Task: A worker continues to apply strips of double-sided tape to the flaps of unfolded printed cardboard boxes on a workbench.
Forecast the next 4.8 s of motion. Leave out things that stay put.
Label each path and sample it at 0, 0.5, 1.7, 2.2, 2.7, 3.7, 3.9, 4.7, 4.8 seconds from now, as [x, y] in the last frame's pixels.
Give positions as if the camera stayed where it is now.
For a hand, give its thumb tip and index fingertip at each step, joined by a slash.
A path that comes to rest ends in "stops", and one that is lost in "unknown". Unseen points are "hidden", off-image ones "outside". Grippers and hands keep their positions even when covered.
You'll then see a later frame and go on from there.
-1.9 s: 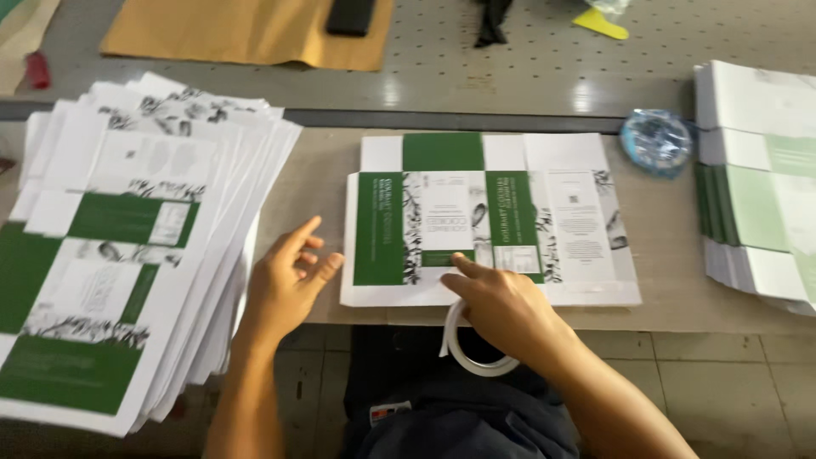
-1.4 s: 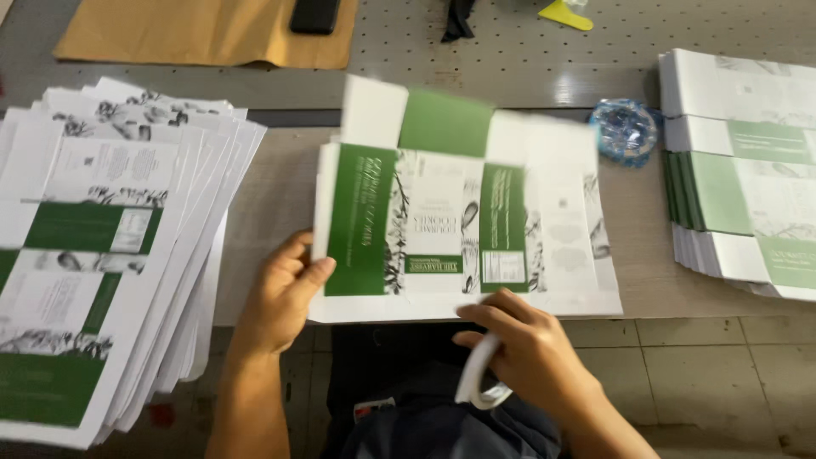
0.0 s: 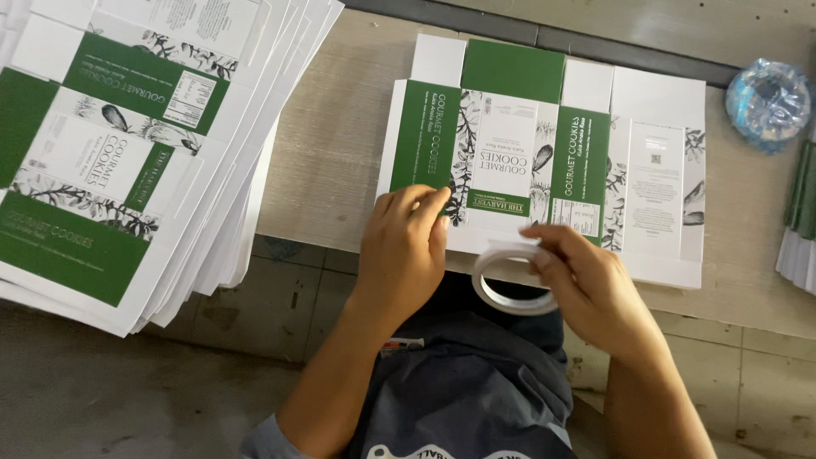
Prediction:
white double-sided tape roll: [518, 279] [514, 282] [576, 284] [580, 287] [581, 291] [712, 326] [709, 315] [699, 309] [702, 308]
left hand: [442, 223]/[448, 194] [443, 218]/[449, 195] [467, 220]/[455, 195] [469, 221]/[457, 197] [499, 234]/[506, 195] [573, 239]/[562, 200] [623, 245]/[626, 222] [628, 253]/[622, 231] [629, 254]/[621, 231]
right hand: [540, 258]/[523, 242] [516, 235]/[499, 236] [560, 250]/[518, 239] [552, 248]/[527, 242] [581, 257]/[567, 241] [711, 299]/[682, 287] [700, 278]/[671, 269] [685, 260]/[662, 260] [687, 261]/[661, 260]

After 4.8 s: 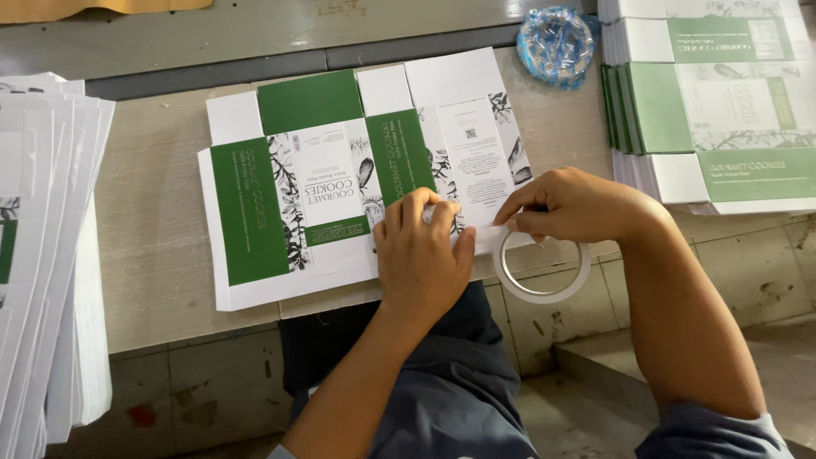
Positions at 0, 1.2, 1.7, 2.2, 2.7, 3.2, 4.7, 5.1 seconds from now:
white double-sided tape roll: [542, 260] [584, 255] [579, 259] [631, 289] [585, 218] [554, 158] [532, 100] [530, 99]
left hand: [466, 234]/[453, 215] [502, 220]/[500, 176] [522, 216]/[501, 173] [473, 231]/[498, 179] [502, 228]/[486, 165] [474, 188]/[469, 162] [429, 98]/[417, 76] [430, 98]/[420, 75]
right hand: [514, 222]/[497, 228] [556, 225]/[532, 221] [568, 228]/[563, 226] [622, 255]/[591, 238] [601, 198]/[581, 194] [550, 127]/[536, 127] [483, 87]/[505, 89] [482, 90]/[500, 89]

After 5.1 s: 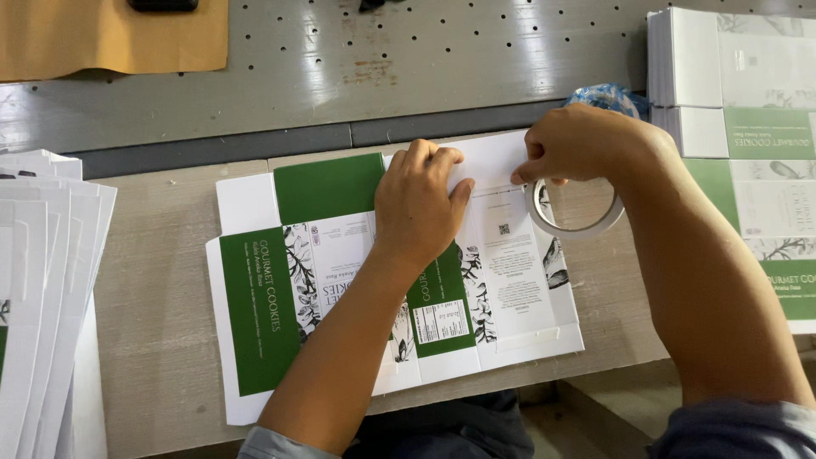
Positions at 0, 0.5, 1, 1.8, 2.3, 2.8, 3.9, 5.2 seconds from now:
white double-sided tape roll: [575, 196] [571, 202] [587, 200] [557, 377] [308, 351] [252, 341] [251, 342] [253, 244]
left hand: [464, 184]/[455, 162] [502, 182]/[495, 125] [518, 178]/[494, 134] [414, 196]/[436, 139] [179, 445]/[176, 409] [212, 432]/[198, 410] [203, 438]/[206, 417] [210, 427]/[210, 412]
right hand: [521, 180]/[540, 179] [522, 180]/[541, 173] [582, 179]/[572, 174] [574, 351]/[555, 328] [274, 356]/[277, 347] [192, 371]/[200, 365] [189, 376]/[202, 360] [208, 266]/[209, 235]

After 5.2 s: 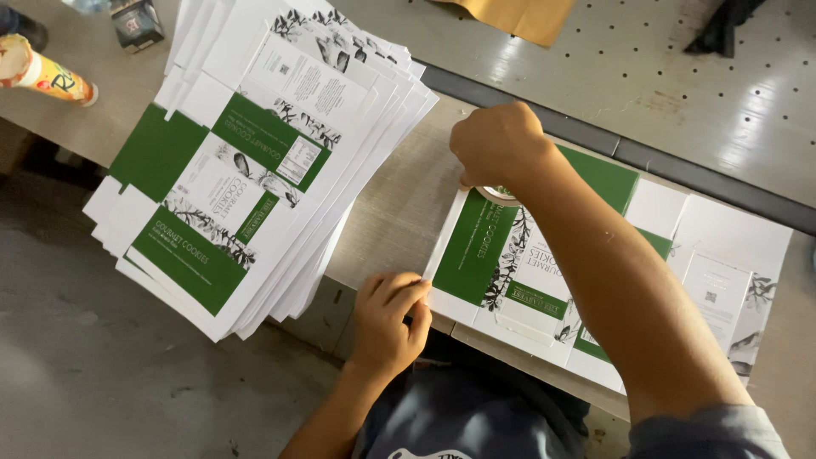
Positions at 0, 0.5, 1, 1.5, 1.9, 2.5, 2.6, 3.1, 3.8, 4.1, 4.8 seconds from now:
white double-sided tape roll: [502, 186] [508, 176] [502, 169] [524, 227] [558, 318] outside [743, 437] outside [640, 406] [593, 387] [572, 386]
flat green and white cookie box: [584, 270] [584, 270] [584, 270] [584, 270] [584, 270] [581, 261] [574, 264] [385, 120] [267, 173] stops
left hand: [422, 293]/[428, 283] [455, 221]/[459, 192] [453, 222]/[467, 188] [452, 223]/[473, 188] [467, 245]/[466, 187] [484, 253]/[442, 191] [470, 250]/[445, 202] [273, 234]/[255, 214] [403, 288]/[383, 255] [505, 321]/[514, 298] [502, 310]/[503, 293]
right hand: [465, 184]/[474, 163] [476, 170]/[472, 153] [486, 149]/[479, 154] [448, 151]/[449, 161] [560, 267]/[558, 262] [807, 455]/outside [746, 434]/[780, 414] outside/[777, 440] [665, 404]/[647, 378] [611, 380]/[593, 353] [580, 366]/[570, 352]

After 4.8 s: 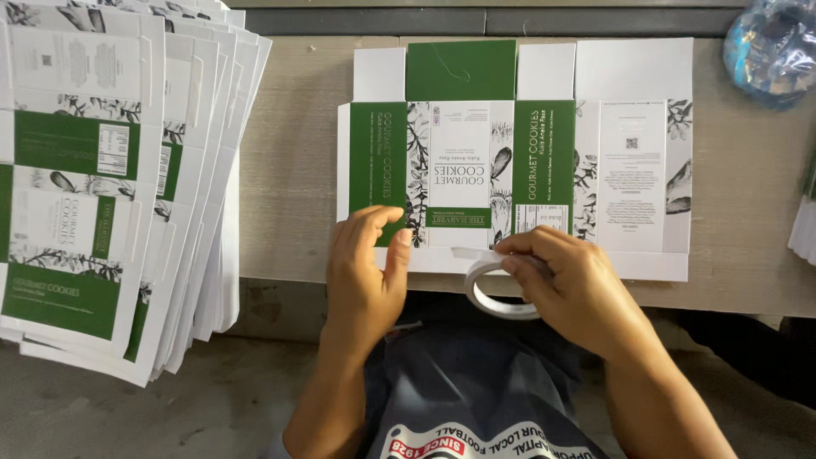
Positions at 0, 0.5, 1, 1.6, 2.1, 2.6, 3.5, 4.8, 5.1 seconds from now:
white double-sided tape roll: [509, 286] [486, 301] [486, 300] [537, 288] [545, 295] [544, 298] [690, 310] [733, 303] [732, 305]
left hand: [406, 236]/[404, 218] [405, 237]/[412, 227] [412, 241]/[411, 228] [424, 243]/[414, 230] [423, 243]/[414, 227] [473, 254]/[466, 209] [596, 249]/[603, 229] [605, 247]/[611, 229] [608, 248]/[634, 215]
right hand: [509, 262]/[499, 253] [470, 249]/[464, 253] [471, 248]/[468, 253] [514, 259]/[490, 254] [522, 266]/[490, 259] [528, 263]/[510, 256] [672, 268]/[652, 262] [703, 270]/[652, 261] [700, 268]/[651, 263]

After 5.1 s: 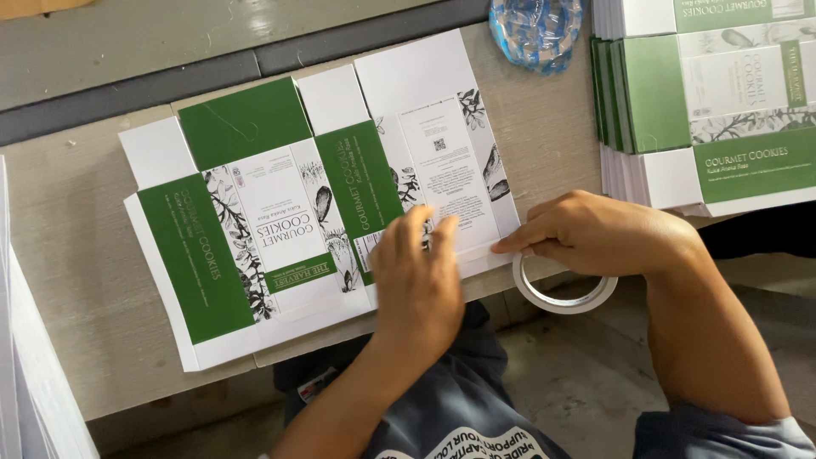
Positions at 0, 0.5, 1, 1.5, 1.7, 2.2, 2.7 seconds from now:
white double-sided tape roll: [565, 270] [570, 271] [534, 181] [464, 118] [462, 115] [476, 108] [498, 99]
left hand: [445, 256]/[453, 219] [496, 240]/[483, 191] [445, 195]/[446, 168] [368, 103]/[370, 100] [370, 104]/[369, 97] [382, 104]/[371, 98] [386, 104]/[374, 90]
right hand: [531, 245]/[494, 252] [551, 242]/[539, 231] [514, 150]/[505, 150] [421, 94]/[413, 89] [422, 91]/[411, 90] [421, 72]/[446, 84] [443, 89]/[478, 86]

